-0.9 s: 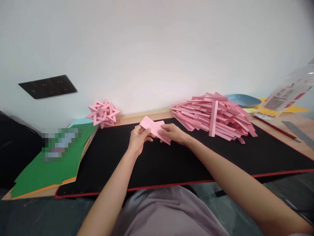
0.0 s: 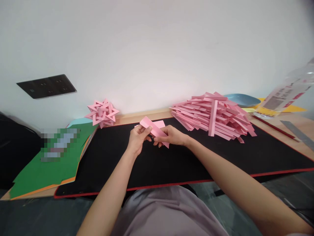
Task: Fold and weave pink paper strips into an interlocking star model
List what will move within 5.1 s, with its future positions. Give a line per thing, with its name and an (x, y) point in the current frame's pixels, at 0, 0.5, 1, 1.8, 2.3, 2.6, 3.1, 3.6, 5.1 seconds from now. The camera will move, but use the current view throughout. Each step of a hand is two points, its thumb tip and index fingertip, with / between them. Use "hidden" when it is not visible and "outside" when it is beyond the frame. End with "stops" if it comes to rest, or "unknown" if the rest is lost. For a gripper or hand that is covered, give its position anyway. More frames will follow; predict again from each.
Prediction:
creased pink paper strip: (155, 130) (158, 135) (161, 137) (163, 138) stops

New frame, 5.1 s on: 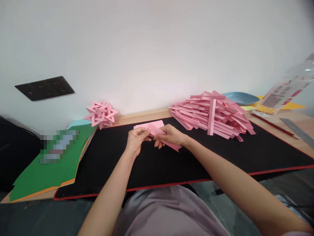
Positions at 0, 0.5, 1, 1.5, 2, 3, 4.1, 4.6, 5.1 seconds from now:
creased pink paper strip: (164, 137) (164, 139) (150, 129) (147, 126) (146, 129) (146, 129) (145, 127) (147, 129) (150, 128)
left hand: (152, 130)/(151, 131) (154, 132)/(150, 135) (140, 124)/(139, 127) (147, 127)/(143, 125) (150, 130)/(148, 128) (151, 130)/(149, 129) (150, 128)/(146, 128) (152, 130)/(149, 131) (147, 126)/(147, 129)

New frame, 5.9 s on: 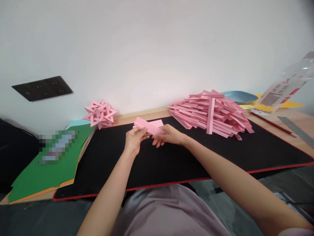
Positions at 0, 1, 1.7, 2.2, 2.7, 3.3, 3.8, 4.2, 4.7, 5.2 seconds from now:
creased pink paper strip: (149, 127) (146, 126) (146, 127) (144, 126) (143, 125) (146, 123) (157, 124) (153, 123) (149, 137) (153, 141)
left hand: (150, 128)/(148, 130) (152, 130)/(148, 130) (153, 130)/(150, 130) (152, 130)/(147, 128) (148, 127)/(145, 126) (144, 124)/(142, 126) (156, 133)/(155, 134) (158, 133)/(157, 131) (149, 128)/(148, 127) (152, 130)/(151, 129)
right hand: (152, 137)/(152, 139) (151, 136)/(152, 138) (152, 134)/(153, 136) (154, 137)/(149, 134) (156, 139)/(149, 132) (155, 126)/(157, 127) (165, 115)/(167, 116) (156, 127)/(158, 128) (153, 137)/(154, 137) (152, 134)/(156, 136)

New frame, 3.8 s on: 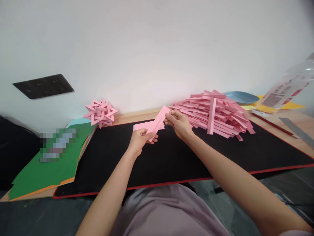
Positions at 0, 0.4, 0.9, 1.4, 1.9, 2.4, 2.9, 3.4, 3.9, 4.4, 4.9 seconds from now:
creased pink paper strip: (158, 123) (154, 122) (150, 137) (153, 140) (148, 136) (144, 132) (146, 131) (145, 131) (146, 131) (130, 126) (146, 130)
left hand: (157, 132)/(155, 134) (159, 133)/(158, 130) (150, 127)/(148, 126) (152, 129)/(151, 128) (146, 125)/(143, 126) (151, 128)/(147, 132) (153, 129)/(151, 132) (153, 129)/(151, 132) (154, 130)/(151, 132) (139, 121)/(136, 126) (154, 131)/(151, 135)
right hand: (166, 114)/(167, 116) (157, 126)/(158, 127) (154, 136)/(154, 136) (153, 133)/(156, 135) (154, 137)/(156, 139) (152, 137)/(155, 139) (153, 135)/(155, 138) (153, 136)/(155, 136) (154, 133)/(157, 134) (156, 134)/(157, 136) (152, 136)/(156, 137)

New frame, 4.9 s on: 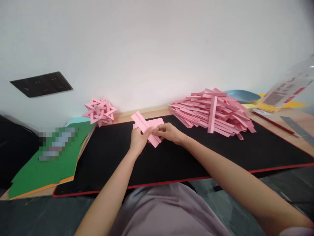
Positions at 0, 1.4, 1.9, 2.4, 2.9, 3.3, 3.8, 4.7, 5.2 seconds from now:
creased pink paper strip: (146, 129) (152, 125) (147, 121) (147, 122) (149, 125) (150, 126) (147, 126) stops
left hand: (154, 129)/(151, 134) (158, 133)/(152, 120) (149, 123)/(148, 118) (147, 122)/(147, 118) (150, 124)/(148, 119) (151, 125)/(150, 121) (150, 126)/(149, 124) stops
right hand: (152, 135)/(156, 136) (165, 120)/(165, 116) (162, 124)/(160, 122) (154, 129)/(155, 130) (151, 136)/(152, 134) (151, 132)/(153, 136) (152, 140)/(151, 137) (152, 135)/(150, 137) (152, 135)/(151, 137)

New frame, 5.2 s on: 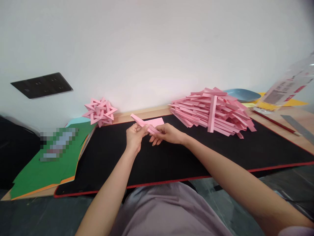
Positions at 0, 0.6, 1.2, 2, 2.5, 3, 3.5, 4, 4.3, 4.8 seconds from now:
right hand: (151, 135)/(151, 137) (152, 136)/(151, 136) (152, 136)/(151, 137) (149, 133)/(150, 136) (149, 132)/(153, 136) (151, 137)/(152, 131) stops

